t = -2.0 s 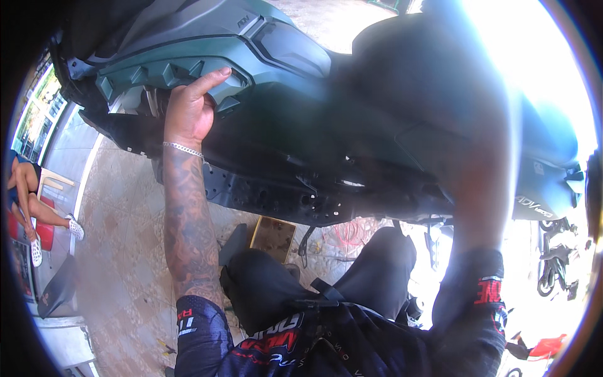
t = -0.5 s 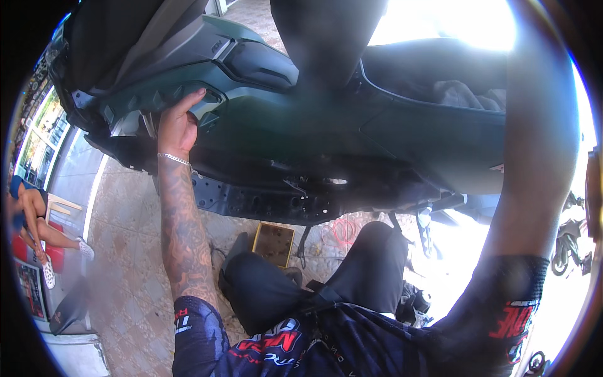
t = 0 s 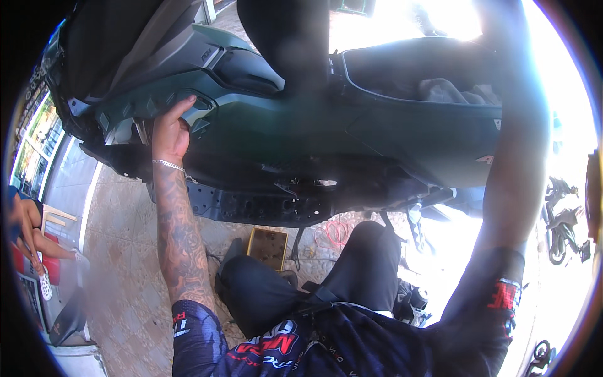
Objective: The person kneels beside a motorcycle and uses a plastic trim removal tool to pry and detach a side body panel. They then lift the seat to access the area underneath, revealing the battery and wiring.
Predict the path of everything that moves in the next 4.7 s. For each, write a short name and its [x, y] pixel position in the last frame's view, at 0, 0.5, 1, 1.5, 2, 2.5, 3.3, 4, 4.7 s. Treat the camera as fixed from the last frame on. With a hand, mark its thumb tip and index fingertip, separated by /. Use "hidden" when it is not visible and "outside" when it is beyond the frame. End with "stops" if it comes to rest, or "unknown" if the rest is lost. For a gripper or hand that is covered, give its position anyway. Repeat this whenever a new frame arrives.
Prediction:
dark green side body panel: [224, 121] [216, 121] [213, 123] [217, 123] [218, 120] [218, 122] [182, 102] [219, 123] [219, 123]
blue plastic trim removal tool: hidden hidden [392, 117] hidden hidden hidden [421, 330] [416, 326] [460, 308]
left hand: [190, 99]/[187, 90] [183, 100]/[181, 93] [181, 103]/[178, 96] [184, 103]/[179, 96] [187, 101]/[180, 93] [187, 106]/[171, 94] [145, 107]/[151, 92] [197, 109]/[185, 100] [358, 106]/[366, 88]

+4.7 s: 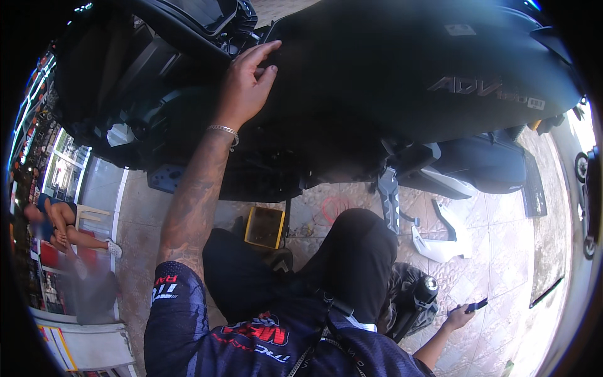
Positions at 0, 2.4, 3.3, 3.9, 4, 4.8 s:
dark green side body panel: [179, 118] [179, 118] [179, 118] [202, 114] stops
blue plastic trim removal tool: [477, 305] [425, 329] [488, 153] [300, 65] [298, 62] [304, 53]
left hand: [274, 67]/[278, 47] [244, 51]/[243, 42] [276, 64]/[273, 52] [278, 69]/[274, 53] stops
right hand: [468, 304]/[470, 306] [422, 322]/[430, 322] [488, 188]/[486, 160] [301, 81]/[315, 75] [299, 80]/[315, 76] [316, 79]/[323, 75]

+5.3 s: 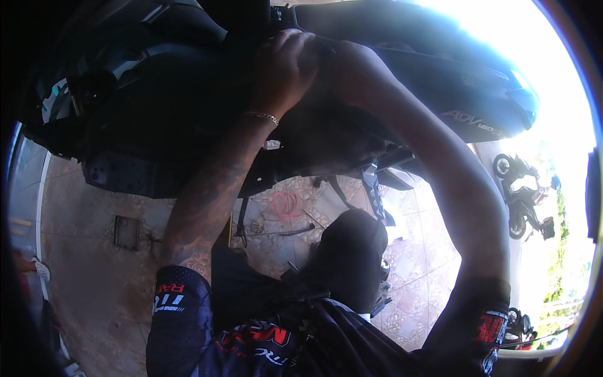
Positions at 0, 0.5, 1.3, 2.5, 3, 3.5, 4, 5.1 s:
dark green side body panel: [171, 83] [174, 81] [171, 81] [169, 75] [166, 73] [164, 71] [160, 72] [159, 82]
blue plastic trim removal tool: [333, 46] [331, 44] hidden [334, 41] [331, 33] [322, 34] [312, 36] hidden
left hand: [313, 53]/[311, 35] [314, 54]/[312, 36] [312, 52]/[311, 36] [312, 54]/[310, 38] [311, 58]/[307, 40] [302, 60]/[285, 42] [301, 62]/[273, 40] [260, 63]/[228, 41]
right hand: [335, 78]/[336, 77] [356, 67]/[355, 64] [334, 84]/[336, 81] [363, 42]/[353, 35] [319, 25]/[315, 16] [366, 39]/[365, 28] [327, 22]/[328, 14] [314, 24]/[312, 16]

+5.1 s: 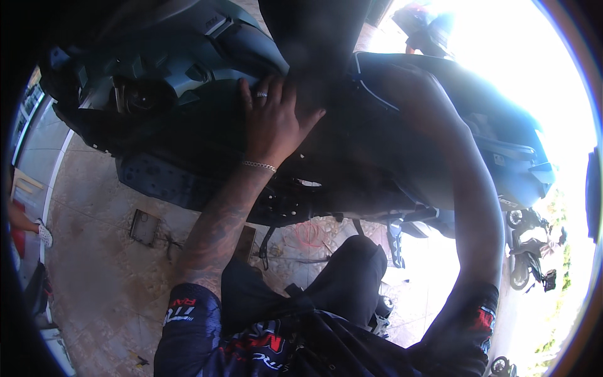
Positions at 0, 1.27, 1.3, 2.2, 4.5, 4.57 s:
right hand: [379, 86]/[378, 76] [339, 72]/[339, 66] [340, 73]/[339, 67] [369, 116]/[370, 109] [387, 150]/[384, 145] [377, 151]/[374, 145]

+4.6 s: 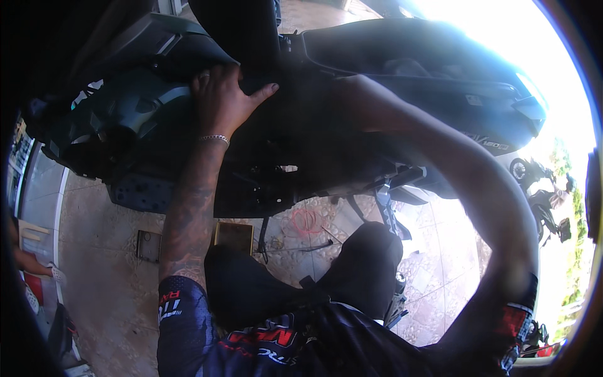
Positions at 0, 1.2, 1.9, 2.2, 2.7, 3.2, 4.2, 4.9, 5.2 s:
blue plastic trim removal tool: hidden hidden hidden hidden hidden hidden [276, 107] [246, 73] [268, 148]
left hand: [271, 87]/[239, 67] [277, 85]/[242, 70] [275, 88]/[241, 72] [275, 85]/[240, 69] [274, 85]/[240, 67] [274, 86]/[239, 66] [263, 86]/[238, 71] [254, 94]/[237, 66] [268, 96]/[240, 75]
right hand: [339, 116]/[336, 112] [332, 140]/[334, 144] [356, 160]/[358, 140] [362, 147]/[364, 142] [351, 158]/[355, 146] [358, 132]/[355, 130] [305, 129]/[302, 113] [264, 89]/[264, 82] [264, 153]/[266, 136]

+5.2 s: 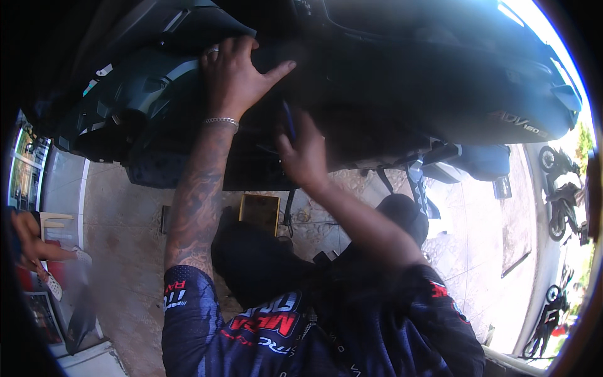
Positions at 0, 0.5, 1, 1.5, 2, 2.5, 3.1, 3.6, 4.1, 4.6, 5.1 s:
dark green side body panel: [188, 94] [181, 87] [184, 88] [186, 82] [191, 83] [186, 84] [182, 86] [183, 91] [185, 89] [189, 87] [183, 86]
blue plastic trim removal tool: [289, 123] [274, 139] [256, 137] [252, 141] [252, 139] [250, 139] [253, 139] [293, 121] [292, 122] [292, 130] [289, 148]
left hand: [287, 68]/[254, 47] [281, 70]/[250, 48] [273, 69]/[246, 51] [270, 73]/[246, 54] [277, 103]/[259, 51] [275, 105]/[256, 51] [277, 106]/[259, 52] [281, 103]/[259, 49] [282, 104]/[259, 51] [281, 106]/[259, 52] [279, 118]/[250, 67]
right hand: [285, 128]/[287, 109] [261, 134]/[257, 129] [248, 130]/[241, 124] [244, 134]/[233, 136] [246, 133]/[234, 133] [244, 132]/[231, 138] [245, 134]/[234, 143] [288, 112]/[276, 119] [287, 112]/[273, 125] [276, 131]/[268, 130] [272, 146]/[268, 140]

